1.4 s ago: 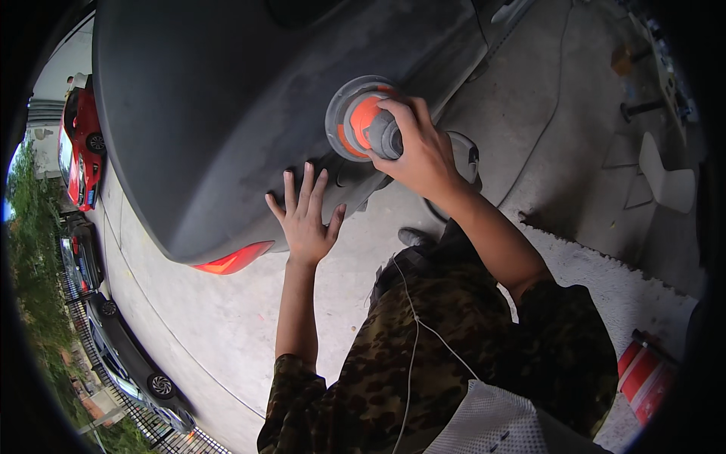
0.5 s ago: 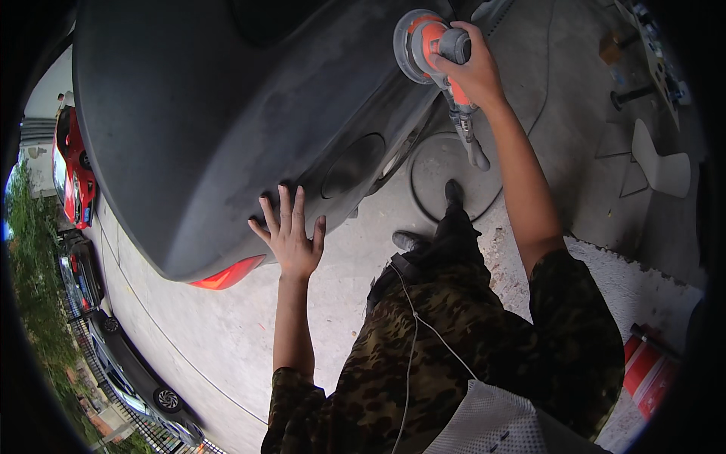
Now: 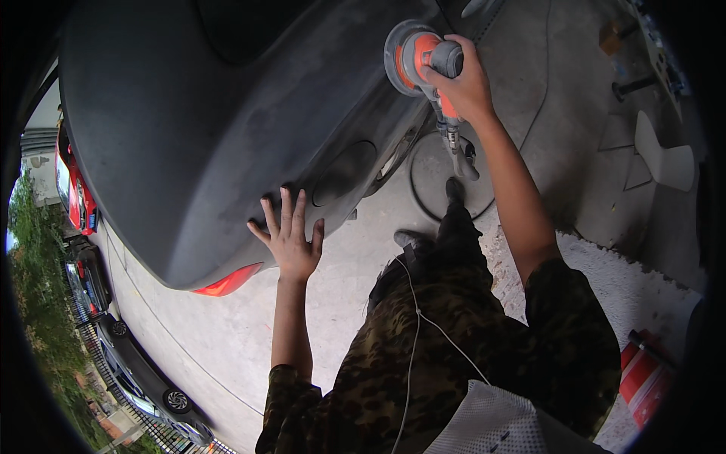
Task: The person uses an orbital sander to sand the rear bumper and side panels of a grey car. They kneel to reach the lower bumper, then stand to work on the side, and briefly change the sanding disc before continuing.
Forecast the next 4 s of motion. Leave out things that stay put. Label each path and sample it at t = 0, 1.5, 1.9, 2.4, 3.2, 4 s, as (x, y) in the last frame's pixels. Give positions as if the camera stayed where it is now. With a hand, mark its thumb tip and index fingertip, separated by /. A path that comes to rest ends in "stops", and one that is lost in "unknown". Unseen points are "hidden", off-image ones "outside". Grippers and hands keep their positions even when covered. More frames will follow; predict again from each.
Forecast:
orange and grey orbital sander: (427, 60) (405, 67) (375, 111) (372, 105) (433, 28) (400, 60)
left hand: (318, 220)/(301, 192) (335, 222)/(334, 198) (354, 290)/(355, 289) (337, 288)/(343, 287) (341, 134)/(336, 90) (327, 116)/(275, 92)
right hand: (422, 72)/(444, 40) (406, 83)/(426, 46) (383, 134)/(394, 90) (384, 127)/(395, 83) (430, 39)/(448, 9) (410, 89)/(413, 42)

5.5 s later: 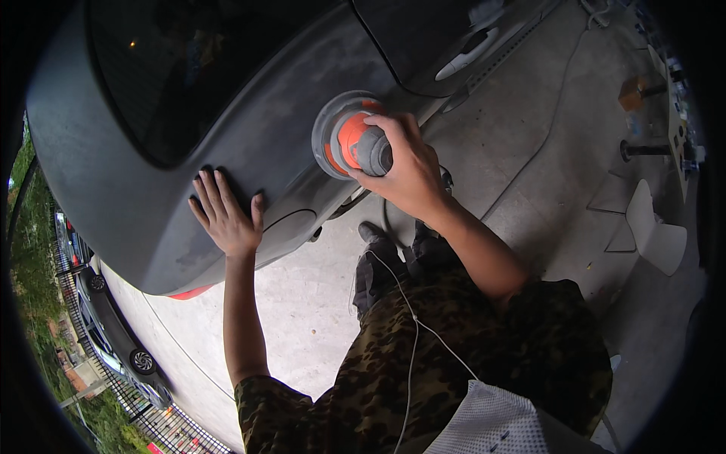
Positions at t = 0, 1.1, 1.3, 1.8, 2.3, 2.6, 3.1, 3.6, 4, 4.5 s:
orange and grey orbital sander: (355, 138) (369, 132) (369, 131) (437, 130) (402, 114) (420, 103) (400, 108) (364, 96) (375, 81) (353, 98)
left hand: (257, 192)/(215, 170) (254, 194)/(212, 172) (254, 194)/(212, 172) (325, 158)/(304, 110) (357, 242)/(352, 219) (351, 324)/(351, 325) (347, 307)/(353, 304) (275, 245)/(255, 231) (265, 181)/(229, 157) (269, 180)/(233, 155)
right hand: (361, 165)/(373, 114) (369, 160)/(389, 109) (367, 169)/(385, 113) (428, 159)/(458, 116) (403, 135)/(427, 96) (410, 128)/(436, 91) (396, 134)/(416, 92) (366, 122)/(379, 71) (373, 102)/(387, 53) (355, 119)/(363, 66)

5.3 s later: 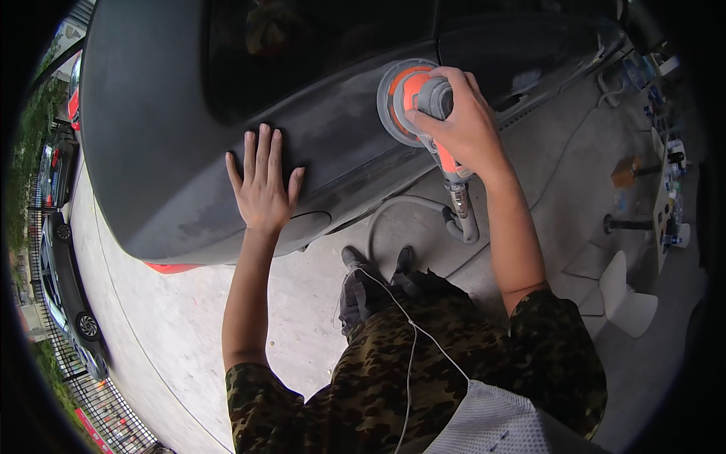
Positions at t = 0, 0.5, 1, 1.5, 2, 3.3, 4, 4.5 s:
orange and grey orbital sander: (420, 101) (370, 115) (391, 107) (369, 118) (402, 103) (517, 136) (433, 100) (449, 90)
right hand: (413, 116)/(433, 78) (370, 141)/(387, 90) (392, 129)/(411, 85) (373, 142)/(389, 92) (396, 126)/(416, 81) (515, 144)/(543, 121) (430, 112)/(457, 76) (441, 98)/(467, 66)

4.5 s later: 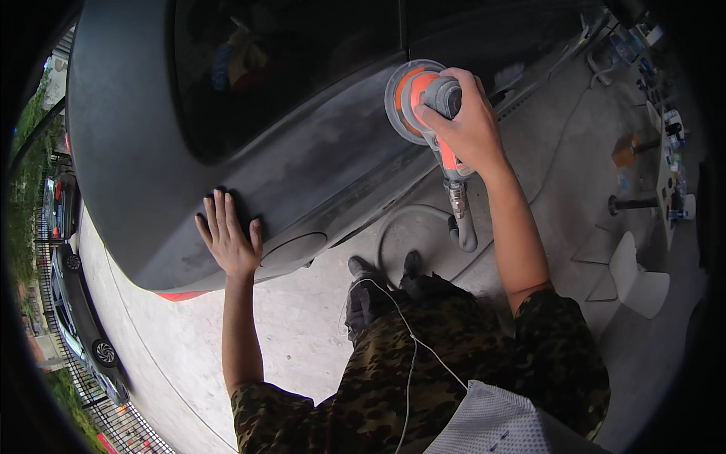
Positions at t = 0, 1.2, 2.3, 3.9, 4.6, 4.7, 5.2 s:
orange and grey orbital sander: (427, 100) (405, 110) (416, 109) (401, 131) (416, 118) (421, 103) (427, 110)
right hand: (420, 109)/(443, 72) (403, 128)/(421, 84) (413, 127)/(433, 88) (397, 149)/(418, 103) (413, 127)/(431, 87) (419, 118)/(439, 78) (424, 123)/(444, 85)

